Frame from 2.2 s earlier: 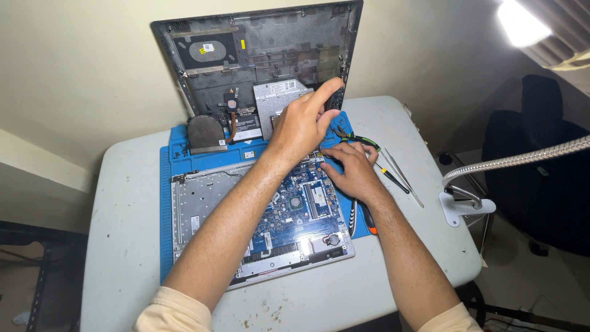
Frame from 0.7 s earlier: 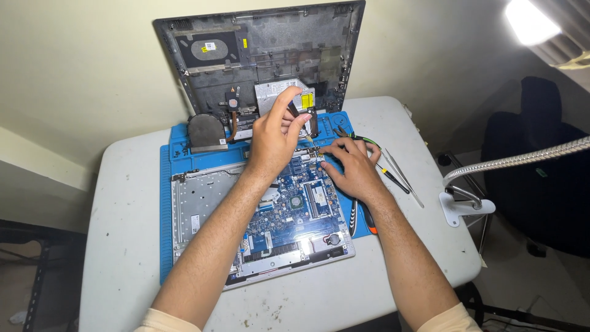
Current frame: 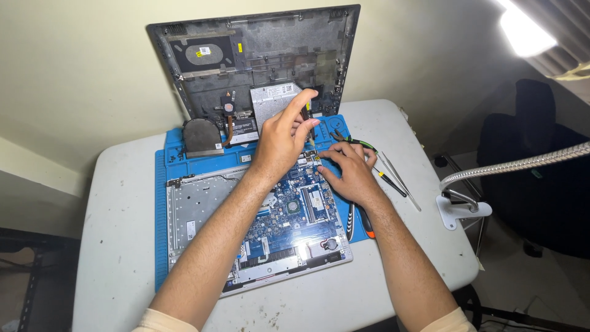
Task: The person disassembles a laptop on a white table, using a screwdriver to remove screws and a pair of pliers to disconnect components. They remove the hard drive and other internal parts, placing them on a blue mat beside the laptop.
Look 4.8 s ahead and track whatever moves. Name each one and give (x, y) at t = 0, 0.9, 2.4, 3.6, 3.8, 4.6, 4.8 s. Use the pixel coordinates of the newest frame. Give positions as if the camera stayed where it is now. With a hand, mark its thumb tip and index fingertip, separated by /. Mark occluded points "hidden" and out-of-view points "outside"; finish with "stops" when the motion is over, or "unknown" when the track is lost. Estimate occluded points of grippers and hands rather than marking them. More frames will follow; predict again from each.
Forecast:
black precision screwdriver with blue cap and yellow tape on its shaft: (309, 127) (315, 131) (327, 142) (275, 133) (225, 163) (181, 186) (181, 186)
left hand: (314, 120)/(313, 89) (323, 126)/(327, 95) (339, 127)/(349, 97) (285, 133)/(278, 106) (227, 161)/(204, 139) (177, 188)/(144, 182) (176, 188)/(145, 181)
right hand: (322, 170)/(320, 157) (320, 169)/(320, 156) (323, 157)/(322, 157) stops

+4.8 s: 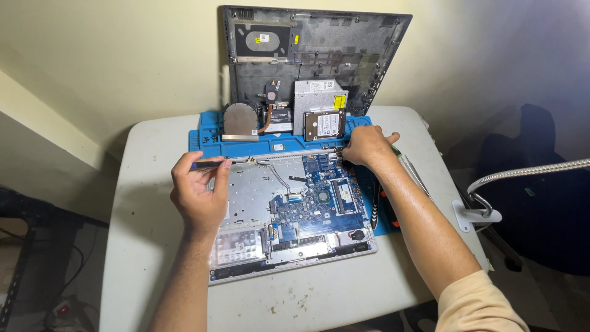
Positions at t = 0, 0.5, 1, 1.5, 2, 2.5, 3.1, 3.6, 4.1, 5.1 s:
black precision screwdriver with blue cap and yellow tape on its shaft: (232, 162) (232, 162) (232, 161) (244, 169) (254, 172) (262, 175) (270, 177) (270, 178) (263, 152) (355, 122)
left hand: (227, 163)/(201, 153) (227, 163)/(200, 154) (228, 163)/(200, 152) (235, 164)/(205, 149) (249, 169)/(223, 152) (260, 171)/(233, 154) (266, 177)/(243, 156) (265, 179)/(244, 158) (246, 149)/(216, 129) (351, 116)/(365, 94)
right hand: (348, 149)/(352, 150) (349, 152)/(355, 148) (351, 148)/(355, 143) (322, 169)/(325, 169) (307, 187)/(306, 181) (302, 188)/(305, 186) (299, 191)/(302, 188) (299, 194)/(300, 189) (362, 152)/(361, 143) (353, 164)/(349, 159)

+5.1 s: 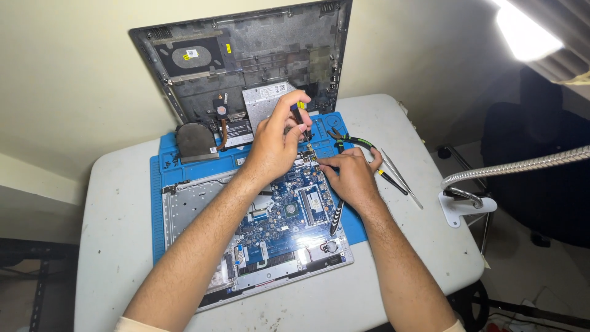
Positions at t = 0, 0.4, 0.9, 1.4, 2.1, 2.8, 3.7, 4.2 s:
black precision screwdriver with blue cap and yellow tape on its shaft: (303, 130) (305, 131) (310, 131) (314, 130) (312, 126) (319, 133) (318, 128) (320, 126)
left hand: (299, 124)/(307, 98) (299, 124)/(308, 98) (308, 123)/(321, 98) (317, 122)/(329, 92) (319, 117)/(328, 90) (325, 124)/(342, 104) (329, 124)/(335, 95) (333, 123)/(338, 96)

